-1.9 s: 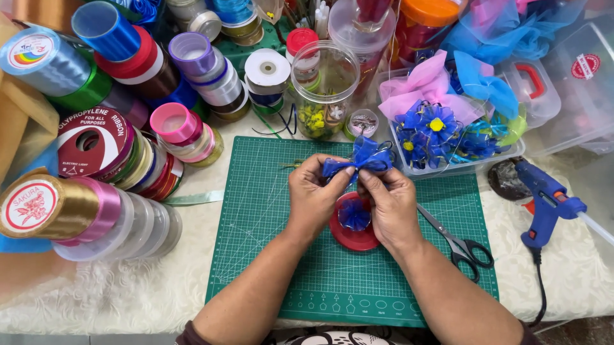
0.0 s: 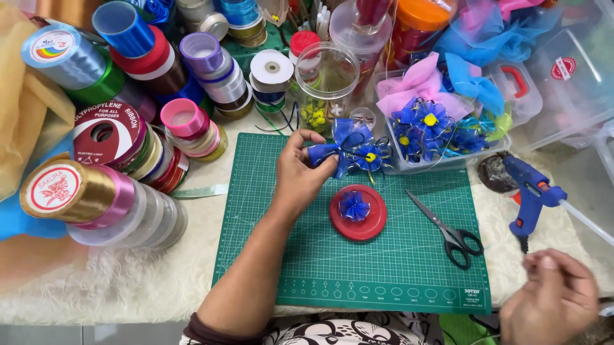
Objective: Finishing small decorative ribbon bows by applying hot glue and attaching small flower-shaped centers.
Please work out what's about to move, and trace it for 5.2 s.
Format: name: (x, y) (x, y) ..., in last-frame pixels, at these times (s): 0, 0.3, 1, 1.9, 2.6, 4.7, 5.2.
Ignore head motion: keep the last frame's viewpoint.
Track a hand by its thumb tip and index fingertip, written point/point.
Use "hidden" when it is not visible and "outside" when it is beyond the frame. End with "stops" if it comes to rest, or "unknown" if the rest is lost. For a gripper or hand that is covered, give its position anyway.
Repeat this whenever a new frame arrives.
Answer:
blue organza ribbon bow: (340, 148) (352, 161) (357, 168) (361, 172) (360, 171) (313, 131) (340, 151)
blue hot glue gun: (531, 187) (531, 187) (510, 211) (407, 214) (406, 215) (530, 187) (530, 187)
left hand: (337, 158)/(323, 144) (348, 171)/(334, 136) (352, 177)/(339, 130) (356, 179)/(345, 133) (353, 177)/(342, 131) (309, 143)/(275, 104) (336, 160)/(312, 117)
right hand: (549, 259)/(555, 255) (550, 243)/(581, 250) (499, 224)/(494, 215) (401, 229)/(407, 226) (402, 231)/(408, 232) (377, 324)/(356, 299) (350, 120)/(350, 107)

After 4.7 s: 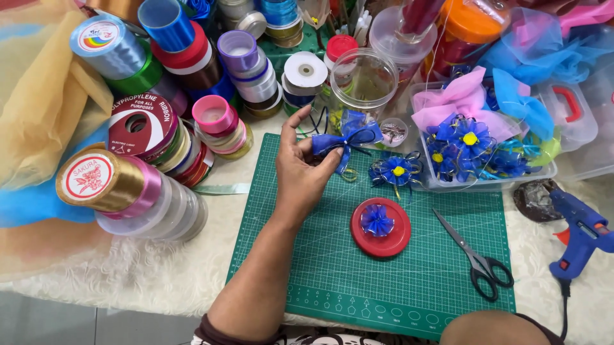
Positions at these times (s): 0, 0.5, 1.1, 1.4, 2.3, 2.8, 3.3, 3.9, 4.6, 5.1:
blue organza ribbon bow: (344, 141) (373, 166) (375, 172) (322, 131) (289, 119) (352, 152) (356, 155) stops
thin gold cord bow: (346, 175) (346, 175) (346, 175) (346, 175) (345, 159) (360, 162) (360, 165) (366, 166) stops
left hand: (339, 153)/(309, 109) (367, 174)/(347, 128) (377, 180)/(366, 136) (320, 147)/(277, 110) (287, 129)/(245, 108) (346, 164)/(321, 114) (349, 169)/(332, 117) (352, 174)/(340, 118) (357, 166)/(333, 117) (367, 174)/(338, 120)
right hand: outside/(390, 341) (389, 136)/(392, 123) (387, 130)/(387, 133) (425, 111)/(424, 119) (356, 166)/(354, 164) (376, 166)/(368, 166) (374, 162)/(368, 166) (378, 163)/(376, 162) stops

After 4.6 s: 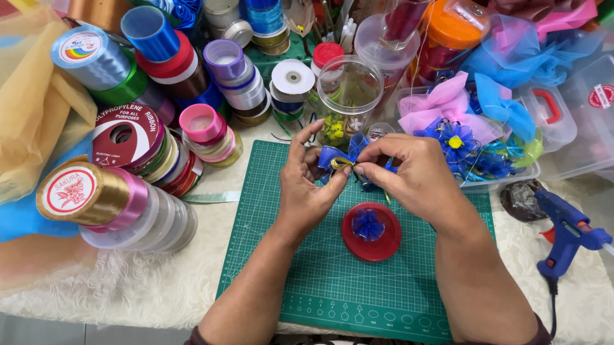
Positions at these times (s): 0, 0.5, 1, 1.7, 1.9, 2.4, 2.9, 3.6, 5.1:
left hand: (346, 169)/(321, 121) (356, 177)/(326, 124) (335, 157)/(327, 134) (335, 158)/(334, 149) (337, 159)/(335, 151) (350, 171)/(339, 154) (342, 164)/(336, 153) (350, 170)/(343, 157) (339, 165)/(335, 156)
right hand: (363, 165)/(358, 163) (362, 165)/(361, 166) (355, 174)/(358, 161) (357, 161)/(356, 161) (359, 161)/(358, 163) (362, 161)/(360, 163) (359, 161)/(359, 161) (362, 165)/(361, 165) (357, 158)/(354, 160)

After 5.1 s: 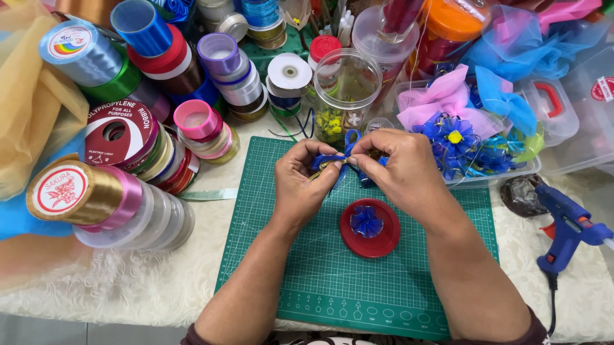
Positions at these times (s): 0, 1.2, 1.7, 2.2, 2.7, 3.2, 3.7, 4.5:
blue organza ribbon bow: (344, 158) (311, 138) (278, 127) (257, 121) (278, 123) (316, 136) (340, 150) (364, 166)
blue hot glue gun: (568, 219) (568, 219) (568, 219) (568, 219) (568, 219) (568, 219) (568, 220) (433, 227)
thin gold cord bow: (342, 162) (315, 138) (281, 127) (260, 120) (281, 123) (318, 137) (343, 152) (367, 169)
left hand: (337, 161)/(333, 152) (305, 141)/(273, 113) (274, 134)/(235, 115) (251, 127)/(217, 117) (272, 130)/(239, 116) (313, 144)/(281, 119) (337, 156)/(308, 126) (359, 172)/(333, 137)

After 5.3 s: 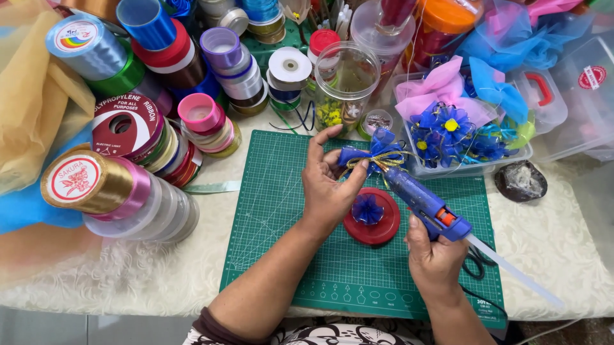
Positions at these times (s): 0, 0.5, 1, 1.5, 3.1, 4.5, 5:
blue organza ribbon bow: (370, 156) (370, 155) (330, 130) (309, 120) stops
blue hot glue gun: (423, 203) (422, 203) (556, 219) (550, 193) (556, 199) stops
thin gold cord bow: (373, 159) (372, 157) (334, 132) (311, 122) stops
left hand: (366, 162)/(341, 128) (365, 161)/(339, 127) (327, 136)/(295, 110) (304, 127)/(273, 107) (299, 126)/(267, 104) (306, 130)/(272, 106) (304, 128)/(271, 106)
right hand: (414, 220)/(410, 222) (410, 223)/(411, 223) (538, 227)/(539, 237) (541, 205)/(549, 207) (509, 225)/(524, 212) unknown

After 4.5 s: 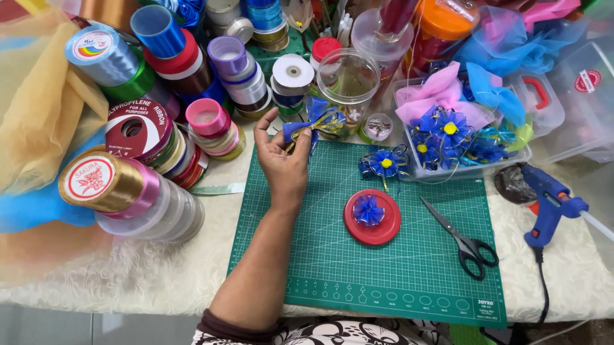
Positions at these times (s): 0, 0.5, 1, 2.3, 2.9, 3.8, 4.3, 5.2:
blue organza ribbon bow: (311, 125) (310, 124) (314, 125) (370, 157) (365, 166) (366, 166) (377, 169) (378, 172)
thin gold cord bow: (315, 126) (314, 125) (317, 126) (374, 162) (363, 174) stops
small plain blue ribbon flower: (368, 211) (368, 211) (368, 211) (374, 201) (385, 179) (388, 173) (384, 173) (384, 169)
left hand: (307, 133)/(276, 111) (306, 131)/(274, 110) (310, 132)/(281, 114) (366, 164)/(342, 132) (375, 176)/(352, 134) (384, 183)/(357, 134) (377, 182)/(357, 133) (377, 184)/(364, 136)

